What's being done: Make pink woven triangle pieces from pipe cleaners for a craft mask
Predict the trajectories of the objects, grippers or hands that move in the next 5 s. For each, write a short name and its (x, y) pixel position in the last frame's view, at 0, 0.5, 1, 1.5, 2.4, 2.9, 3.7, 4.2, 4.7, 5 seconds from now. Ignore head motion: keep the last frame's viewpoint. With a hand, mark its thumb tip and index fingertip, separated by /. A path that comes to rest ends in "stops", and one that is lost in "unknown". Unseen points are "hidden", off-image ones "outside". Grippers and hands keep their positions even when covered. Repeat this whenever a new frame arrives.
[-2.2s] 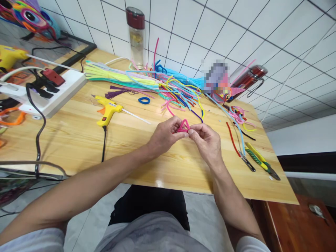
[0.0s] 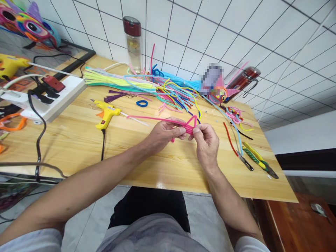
pink woven pipe cleaner triangle: (190, 127) (186, 128) (188, 128) (186, 129) (187, 128) (183, 130) (184, 142) (182, 138) (178, 132) (178, 127)
left hand: (188, 129)/(183, 125) (185, 125)/(180, 129) (189, 131)/(183, 129) (186, 126)/(181, 130) (188, 130)/(181, 131) (184, 128)/(178, 132) (185, 141)/(180, 144) (182, 136)/(179, 140) (178, 129)/(177, 132) (177, 125)/(176, 129)
right hand: (193, 127)/(193, 131) (193, 126)/(191, 130) (184, 128)/(187, 133) (196, 125)/(192, 126) (184, 128)/(187, 134) (180, 131)/(182, 134) (185, 128)/(187, 128) (184, 128)/(186, 129) (178, 135)/(178, 137) (192, 126)/(189, 126)

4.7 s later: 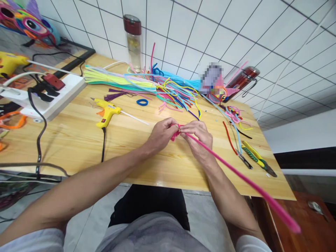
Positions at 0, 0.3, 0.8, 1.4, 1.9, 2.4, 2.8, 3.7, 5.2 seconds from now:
pink woven pipe cleaner triangle: (178, 131) (178, 125) (181, 126) (183, 125) (182, 127) (180, 127) (180, 127) (182, 128) (181, 131)
left hand: (179, 127)/(177, 131) (177, 124)/(176, 128) (178, 124)/(179, 128) (184, 126)/(183, 126) (184, 123)/(181, 129) (183, 121)/(180, 129) (183, 122)/(178, 130) (182, 121)/(181, 124) (187, 134)/(180, 134)
right hand: (179, 133)/(178, 136) (192, 125)/(190, 124) (177, 132)/(181, 139) (183, 129)/(187, 134) (183, 130)/(186, 135) (184, 131)/(186, 134) (183, 131)/(184, 134) (185, 131)/(187, 134) (184, 130)/(185, 128)

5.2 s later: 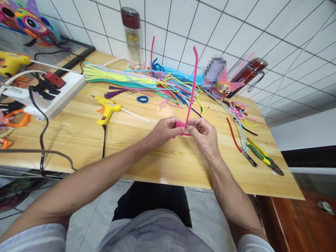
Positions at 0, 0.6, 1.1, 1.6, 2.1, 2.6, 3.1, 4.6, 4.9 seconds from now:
pink woven pipe cleaner triangle: (182, 128) (184, 129) (184, 130) (188, 129) (187, 125) (185, 122) (185, 122) (170, 111) (174, 111)
left hand: (187, 131)/(181, 131) (190, 133)/(184, 130) (188, 127)/(182, 129) (189, 126)/(184, 127) (187, 130)/(183, 123) (187, 123)/(182, 119) (188, 124)/(183, 122) (183, 115)/(171, 106) (181, 112)/(175, 108)
right hand: (185, 127)/(186, 125) (187, 125)/(188, 124) (193, 121)/(191, 117) (188, 124)/(187, 123) (188, 125)/(187, 122) (186, 124)/(184, 115) (187, 124)/(183, 113) (183, 119)/(183, 123) (186, 120)/(185, 124)

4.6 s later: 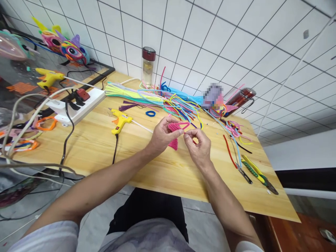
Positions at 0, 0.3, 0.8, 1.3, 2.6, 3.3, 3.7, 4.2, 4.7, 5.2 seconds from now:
pink woven pipe cleaner triangle: (176, 127) (179, 127) (179, 128) (176, 127) (185, 137) (184, 137) (183, 137) (180, 135) (182, 135) (180, 137)
left hand: (187, 132)/(176, 123) (185, 129)/(179, 125) (185, 131)/(179, 134) (181, 127)/(178, 131) (190, 138)/(184, 135) (191, 142)/(186, 140) (189, 142)/(186, 141) (188, 138)/(180, 137) (186, 136)/(183, 136) (187, 139)/(182, 140)
right hand: (186, 135)/(185, 138) (188, 135)/(187, 139) (187, 136)/(186, 140) (185, 136)/(183, 141) (189, 130)/(185, 131) (194, 136)/(188, 135) (191, 135)/(186, 132) (189, 136)/(190, 138) (192, 135)/(192, 138) (189, 136)/(190, 139)

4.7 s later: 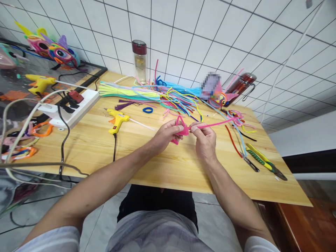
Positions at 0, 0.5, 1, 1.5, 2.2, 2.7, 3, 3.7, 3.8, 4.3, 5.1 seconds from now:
left hand: (185, 128)/(182, 128) (187, 131)/(182, 133) (189, 132)/(182, 133) (190, 133)/(183, 133) (188, 134)/(182, 134) (189, 136)/(183, 136) (190, 134)/(185, 133) (188, 131)/(183, 132) (189, 132)/(184, 132) stops
right hand: (191, 126)/(192, 130) (188, 128)/(190, 131) (189, 128)/(190, 131) (190, 128)/(191, 132) (188, 129)/(189, 132) (186, 130)/(189, 136) (189, 128)/(191, 134) (189, 131)/(187, 132) (189, 131)/(187, 132) (191, 132)/(188, 135) (190, 131)/(189, 132)

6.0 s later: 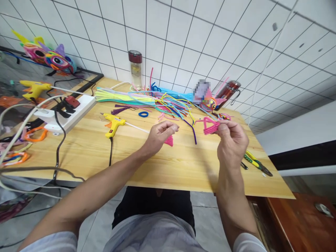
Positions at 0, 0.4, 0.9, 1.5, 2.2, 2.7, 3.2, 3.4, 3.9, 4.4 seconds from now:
pink woven pipe cleaner triangle: (211, 127) (225, 131) (193, 133) (188, 137) (186, 137) (189, 134) stops
left hand: (178, 128)/(177, 131) (179, 129)/(178, 129) (196, 129)/(192, 133) (188, 135)/(189, 135) (186, 137)/(188, 138) (189, 140)/(190, 136) (193, 139)/(190, 138) (192, 139)/(188, 139) (191, 137)/(185, 137) (193, 139)/(188, 138)
right hand: (219, 124)/(216, 124) (235, 123)/(228, 125) (204, 127)/(198, 126) (194, 132)/(190, 132) (190, 132)/(189, 133) (193, 130)/(194, 132) (192, 129)/(193, 132) (193, 129)/(193, 131) (191, 129)/(191, 129) (191, 132)/(192, 135)

